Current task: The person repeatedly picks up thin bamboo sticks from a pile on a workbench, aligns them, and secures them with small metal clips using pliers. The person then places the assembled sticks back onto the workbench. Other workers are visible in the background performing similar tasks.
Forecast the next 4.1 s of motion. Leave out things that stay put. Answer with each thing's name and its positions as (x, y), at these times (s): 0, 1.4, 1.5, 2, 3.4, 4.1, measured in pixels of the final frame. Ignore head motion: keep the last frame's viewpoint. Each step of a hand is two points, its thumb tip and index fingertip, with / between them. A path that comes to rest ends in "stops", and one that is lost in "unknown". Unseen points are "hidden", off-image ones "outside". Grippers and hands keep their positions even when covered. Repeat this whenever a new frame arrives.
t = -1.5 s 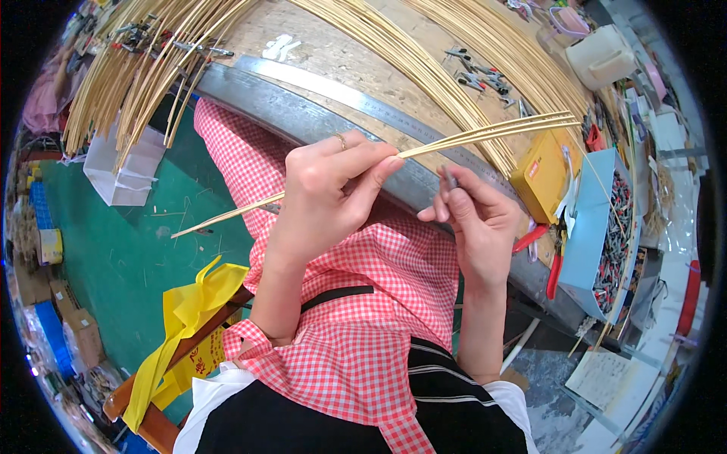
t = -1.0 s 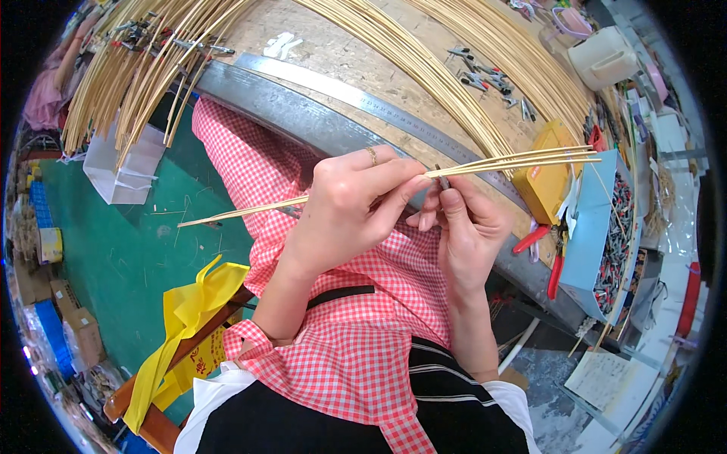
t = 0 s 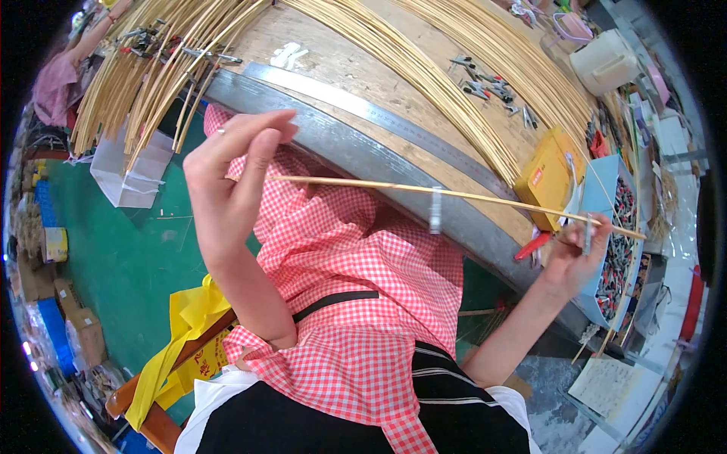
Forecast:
bundle of thin bamboo sticks: (426, 190) (218, 19) stops
left hand: (279, 130)/(288, 114) (91, 73)/(95, 53) (88, 73)/(92, 52) (199, 111)/(213, 82) (302, 135)/(323, 120) (305, 132)/(325, 120)
right hand: (607, 228)/(600, 218) (595, 212)/(587, 199) (595, 208)/(587, 196) (545, 101)/(547, 101) (534, 97)/(536, 96) (600, 87)/(600, 86)

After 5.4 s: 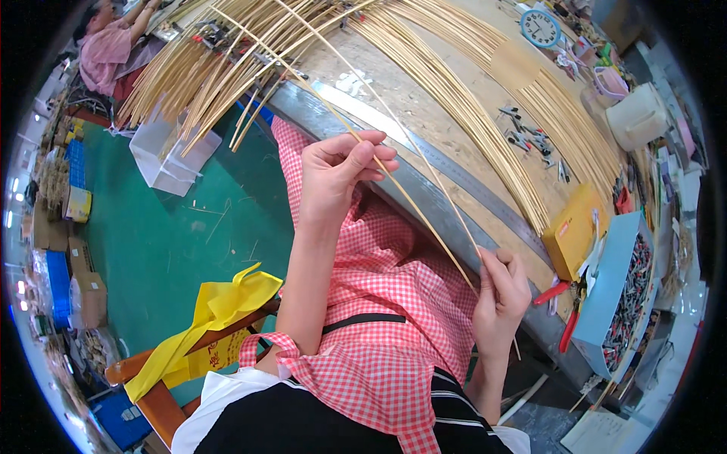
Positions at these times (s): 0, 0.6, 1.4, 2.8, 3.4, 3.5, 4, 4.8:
bundle of thin bamboo sticks: (369, 150) (399, 149) (394, 144) (370, 134) (389, 143) (391, 142) (377, 144) (378, 149)
left hand: (368, 142)/(379, 138) (419, 170)/(427, 164) (420, 175)/(427, 177) (399, 162)/(405, 165) (414, 170)/(421, 170) (415, 170)/(422, 170) (388, 154)/(400, 153) (391, 158)/(403, 161)
right hand: (486, 270)/(484, 250) (473, 270)/(473, 246) (519, 166)/(524, 164) (520, 179)/(520, 177) (598, 305)/(596, 304) (594, 299)/(594, 297) (485, 272)/(487, 266) (464, 275)/(468, 269)

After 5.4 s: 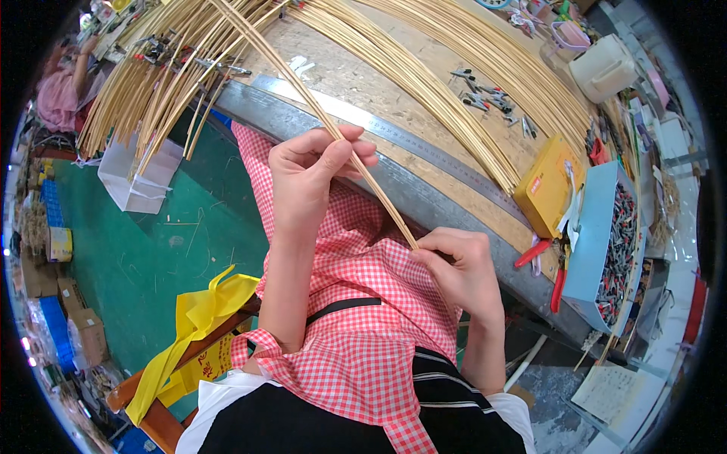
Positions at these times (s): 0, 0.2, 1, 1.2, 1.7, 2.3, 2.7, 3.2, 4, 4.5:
bundle of thin bamboo sticks: (335, 132) (445, 114) (560, 132) (552, 127) (550, 119) (551, 100) (544, 88) (472, 48) (516, 72) (536, 101)
left hand: (347, 139)/(358, 134) (385, 168)/(398, 145) (456, 188)/(467, 169) (445, 188)/(450, 174) (450, 194)/(456, 181) (448, 180)/(454, 170) (408, 159)/(416, 153) (380, 149)/(390, 149) (399, 169)/(410, 169) (414, 181)/(420, 182)
right hand: (418, 255)/(420, 248) (450, 217)/(449, 214) (477, 173)/(484, 157) (460, 181)/(465, 168) (471, 172)/(471, 164) (469, 155)/(474, 153) (449, 136)/(443, 145) (532, 133)/(531, 131) (459, 178)/(450, 153) (467, 175)/(459, 151)

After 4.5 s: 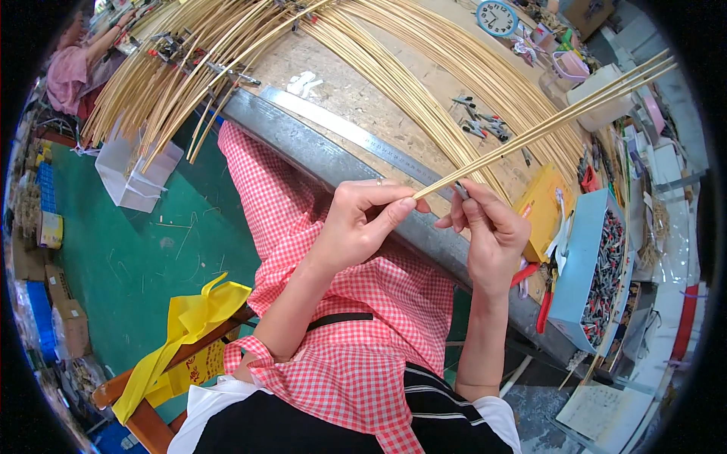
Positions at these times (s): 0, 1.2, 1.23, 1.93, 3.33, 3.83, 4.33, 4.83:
bundle of thin bamboo sticks: (532, 134) (544, 176) (544, 177) (553, 182) (490, 218) (484, 213) (478, 227) (471, 230)
small metal clip: (461, 192) (444, 224) (444, 225) (451, 230) hidden hidden (294, 241) (295, 252)
left hand: (413, 204)/(418, 205) (424, 218)/(438, 224) (425, 218)/(439, 223) (431, 221)/(436, 236) (416, 239)/(429, 210) (404, 217)/(409, 206) (422, 237)/(433, 216) (421, 239)/(426, 229)
right hand: (463, 200)/(456, 178) (448, 230)/(438, 207) (450, 231)/(439, 208) (457, 228)/(453, 201) (389, 231)/(385, 226) (531, 221)/(535, 202) (468, 225)/(466, 218) (448, 230)/(446, 224)

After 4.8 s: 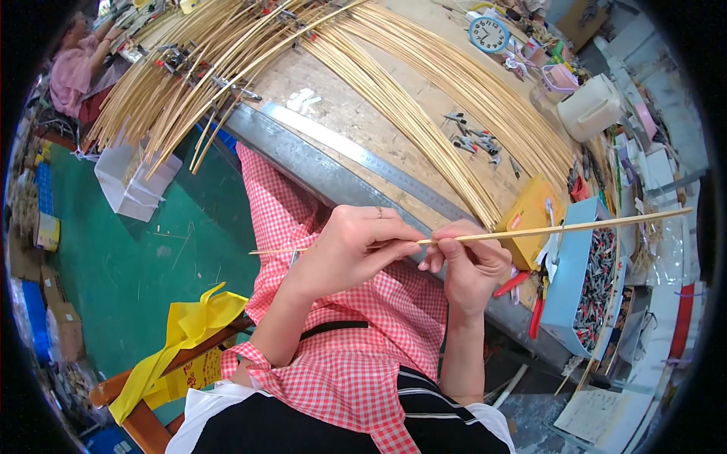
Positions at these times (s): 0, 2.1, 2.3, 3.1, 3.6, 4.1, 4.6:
bundle of thin bamboo sticks: (460, 238) (399, 201) (402, 199) (426, 206) (436, 204) (427, 213) (429, 209)
small metal clip: (294, 259) (248, 255) (250, 252) (266, 252) (278, 236) (268, 244) (269, 245)
small metal clip: hidden (464, 201) (454, 212) (414, 220) (421, 217) (414, 225) (423, 221)
left hand: (412, 247)/(417, 238) (389, 210)/(386, 201) (389, 207)/(385, 202) (394, 214)/(394, 211) (375, 204)/(383, 196) (396, 219)/(405, 207) (396, 217)/(403, 206)
right hand: (438, 239)/(436, 233) (466, 212)/(464, 195) (455, 218)/(452, 201) (414, 232)/(411, 209) (423, 228)/(417, 208) (414, 236)/(410, 214) (424, 231)/(419, 212)

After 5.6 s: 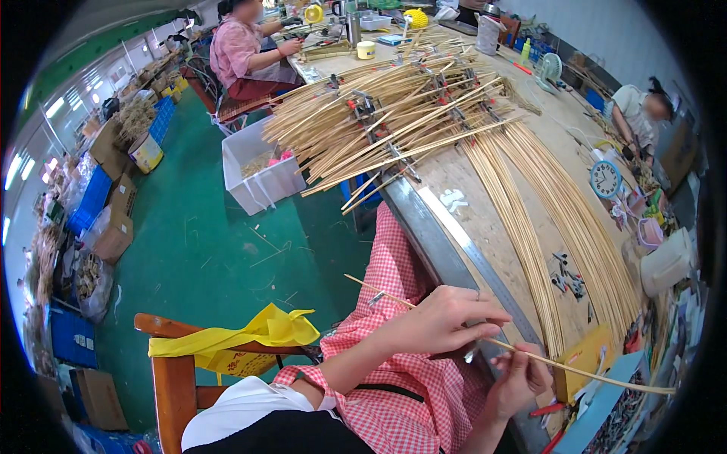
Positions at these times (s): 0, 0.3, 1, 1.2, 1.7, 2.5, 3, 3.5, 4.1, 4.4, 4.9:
bundle of thin bamboo sticks: (494, 340) (498, 353) (489, 334) (490, 344) (480, 341) (496, 333) (509, 349) (494, 314) (474, 304) (467, 307) (469, 307)
small metal clip: (376, 299) (366, 301) (347, 295) (356, 296) (352, 295) (370, 284) (389, 303) (353, 299) (324, 295) (316, 294) (319, 291)
small metal clip: (473, 352) hidden hidden hidden (417, 324) hidden hidden hidden hidden hidden hidden
small metal clip: hidden hidden hidden hidden hidden hidden hidden hidden (530, 323) (513, 324) (511, 325)
left hand: (494, 333)/(506, 320) (492, 362)/(508, 352) (491, 341)/(498, 331) (497, 352)/(498, 344) (504, 359)/(511, 348) (484, 305)/(497, 298) (495, 340)/(492, 346) (487, 314)/(486, 316) (488, 307)/(490, 304) stops
right hand: (520, 348)/(515, 343) (483, 343)/(482, 333) (536, 356)/(538, 347) (554, 362)/(549, 354) (533, 355)/(529, 355) (538, 345)/(537, 341) (526, 355)/(531, 351) (566, 286)/(564, 281) (526, 321)/(526, 309) (522, 337)/(521, 321) (508, 333)/(508, 317)

